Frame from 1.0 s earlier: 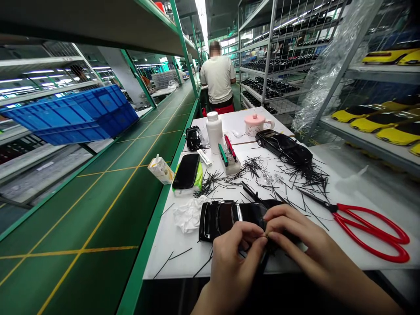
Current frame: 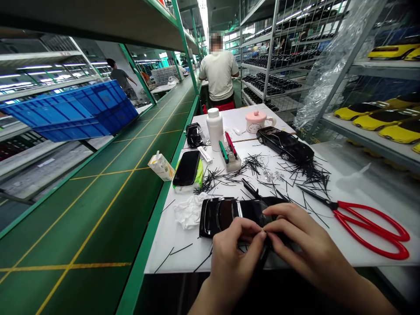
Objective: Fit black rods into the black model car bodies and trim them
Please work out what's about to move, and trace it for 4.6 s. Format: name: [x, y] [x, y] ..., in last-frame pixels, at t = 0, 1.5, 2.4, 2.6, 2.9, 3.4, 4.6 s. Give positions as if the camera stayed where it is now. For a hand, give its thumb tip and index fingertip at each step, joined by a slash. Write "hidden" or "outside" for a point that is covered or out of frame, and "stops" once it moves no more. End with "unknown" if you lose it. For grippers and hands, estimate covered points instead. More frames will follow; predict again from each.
left hand: [262, 234]/[262, 233] [241, 239]/[247, 237] [247, 237]/[253, 235] [246, 238]/[250, 236] [250, 240]/[252, 237] [242, 235]/[247, 236] [241, 239]/[245, 229]
right hand: [275, 233]/[266, 234] [271, 239]/[265, 241] [258, 233]/[259, 239] [259, 231]/[259, 235] [263, 237]/[258, 240] [264, 238]/[257, 241] [271, 247]/[259, 251]

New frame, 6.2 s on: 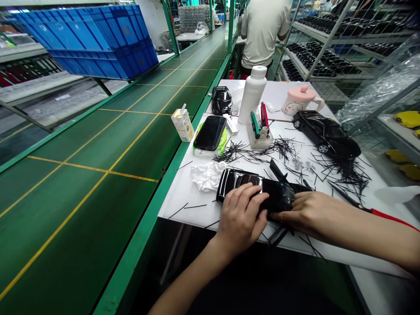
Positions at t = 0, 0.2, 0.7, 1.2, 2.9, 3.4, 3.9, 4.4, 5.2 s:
black model car with open doors: [268, 193] [268, 194] [269, 195] [270, 197] [281, 198] [279, 195] [277, 196] [280, 196] [272, 197]
red-handled scissors: [383, 215] [383, 215] [383, 215] [383, 215] [356, 228] [323, 232] [322, 233] [379, 218] [366, 221]
translucent glue bottle: [396, 194] [396, 194] [396, 194] [396, 194] [396, 194] [396, 194] [396, 194] [396, 194] [355, 230]
left hand: [264, 210]/[268, 197] [264, 210]/[269, 198] [264, 212]/[269, 200] [273, 221]/[279, 218] [264, 202]/[256, 209] [265, 204]/[256, 211] [267, 205]/[257, 212] [265, 206]/[260, 215] [249, 204]/[246, 219]
right hand: [284, 214]/[274, 221] [285, 215]/[274, 220] [285, 215]/[280, 223] [284, 214]/[284, 225] [349, 241]/[356, 223] [323, 246]/[321, 229] [322, 249]/[322, 233] [373, 230]/[380, 216] [321, 222]/[336, 211]

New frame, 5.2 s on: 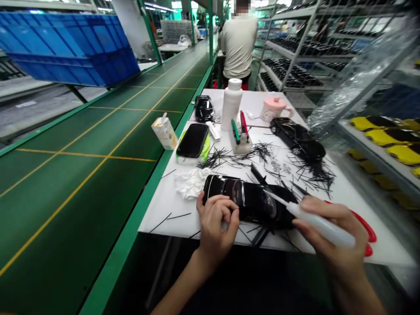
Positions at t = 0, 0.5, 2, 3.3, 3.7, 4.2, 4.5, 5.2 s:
black model car with open doors: [251, 201] [242, 199] [241, 199] [248, 199] [255, 197] [259, 199] stops
translucent glue bottle: [322, 226] [279, 232] [282, 234] hidden [348, 188] [352, 190] stops
black pen-shaped pick tool: hidden hidden hidden hidden hidden [334, 189] [336, 215] [326, 216]
left hand: [232, 210]/[229, 226] [231, 216]/[226, 232] [231, 216]/[224, 233] [229, 211]/[226, 229] [240, 213]/[240, 233] [249, 212]/[245, 228] [252, 211]/[245, 228] [236, 208]/[234, 226]
right hand: [295, 221]/[305, 209] [263, 222]/[260, 227] [264, 225]/[260, 231] unknown

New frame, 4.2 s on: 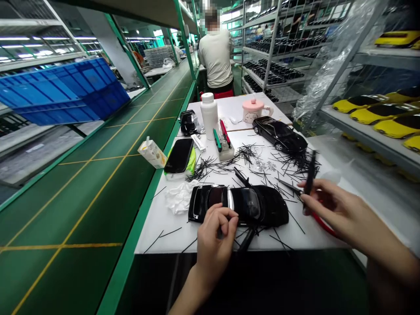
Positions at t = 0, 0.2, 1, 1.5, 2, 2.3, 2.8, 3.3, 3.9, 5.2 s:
black pen-shaped pick tool: [310, 182] [302, 210] [296, 213] [280, 226] [278, 225] [277, 223] [276, 224] [266, 219] [267, 219] [310, 173]
left hand: [231, 219]/[225, 236] [233, 218]/[226, 236] [218, 217]/[214, 236] [229, 217]/[224, 218] [230, 218]/[223, 218] [230, 218]/[223, 220] [231, 218]/[223, 221] [230, 219]/[220, 222] [230, 220]/[219, 223] [227, 222]/[219, 226]
right hand: [301, 199]/[298, 192] [271, 219]/[272, 213] [263, 224]/[262, 221] [259, 228]/[253, 231] [257, 227]/[252, 229] [255, 226]/[251, 227] [254, 227]/[250, 228] [249, 223]/[246, 225] [251, 224]/[249, 226] [280, 186]/[291, 190]

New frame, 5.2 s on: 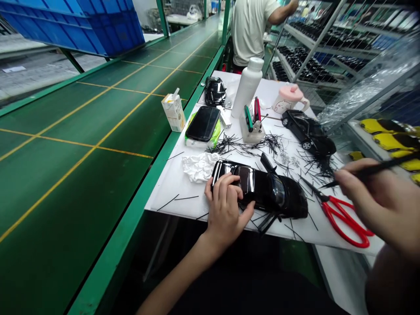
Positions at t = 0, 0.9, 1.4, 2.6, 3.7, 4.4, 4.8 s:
black model car with open doors: [260, 188] [259, 194] [258, 189] [261, 188] [265, 194] [259, 190] [248, 187]
black pen-shaped pick tool: [371, 171] hidden hidden hidden hidden [351, 185] [308, 184]
thin metal stick: [273, 118] [271, 107] [328, 170] [340, 188] hidden hidden hidden
left hand: [248, 199]/[242, 200] [246, 202]/[246, 194] [249, 201]/[250, 182] [276, 245]/[255, 190] unknown
right hand: [326, 177]/[331, 184] [272, 91]/[277, 104] [327, 159]/[328, 171] [316, 189]/[319, 197] [299, 184]/[289, 174] [308, 263]/[277, 243] [299, 187]/[299, 189]

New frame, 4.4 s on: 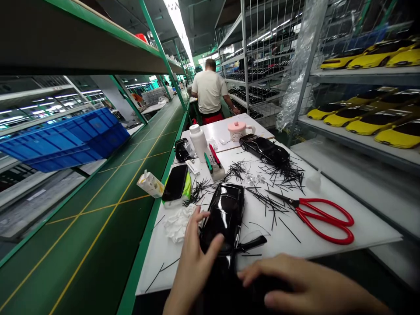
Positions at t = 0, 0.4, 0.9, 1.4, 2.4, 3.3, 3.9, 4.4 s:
black model car with open doors: [222, 234] [224, 230] [220, 227] [215, 227] [223, 220] [226, 216] [224, 215] [219, 221]
black pen-shaped pick tool: [283, 199] [273, 202] [286, 204] [257, 224] [257, 214] [279, 204] [261, 221] [254, 229]
left hand: [217, 234]/[210, 217] [226, 272]/[202, 238] [222, 257]/[201, 228] [224, 253]/[203, 223] [228, 259]/[207, 229] [231, 214]/[236, 217] [227, 221]/[225, 216] [224, 228]/[221, 218]
right hand: [266, 302]/[247, 288] [274, 206]/[278, 207] [262, 209]/[261, 204] [251, 217]/[242, 217] [248, 225]/[245, 222] [258, 216]/[255, 213] [253, 218]/[242, 221] [249, 224]/[239, 225]

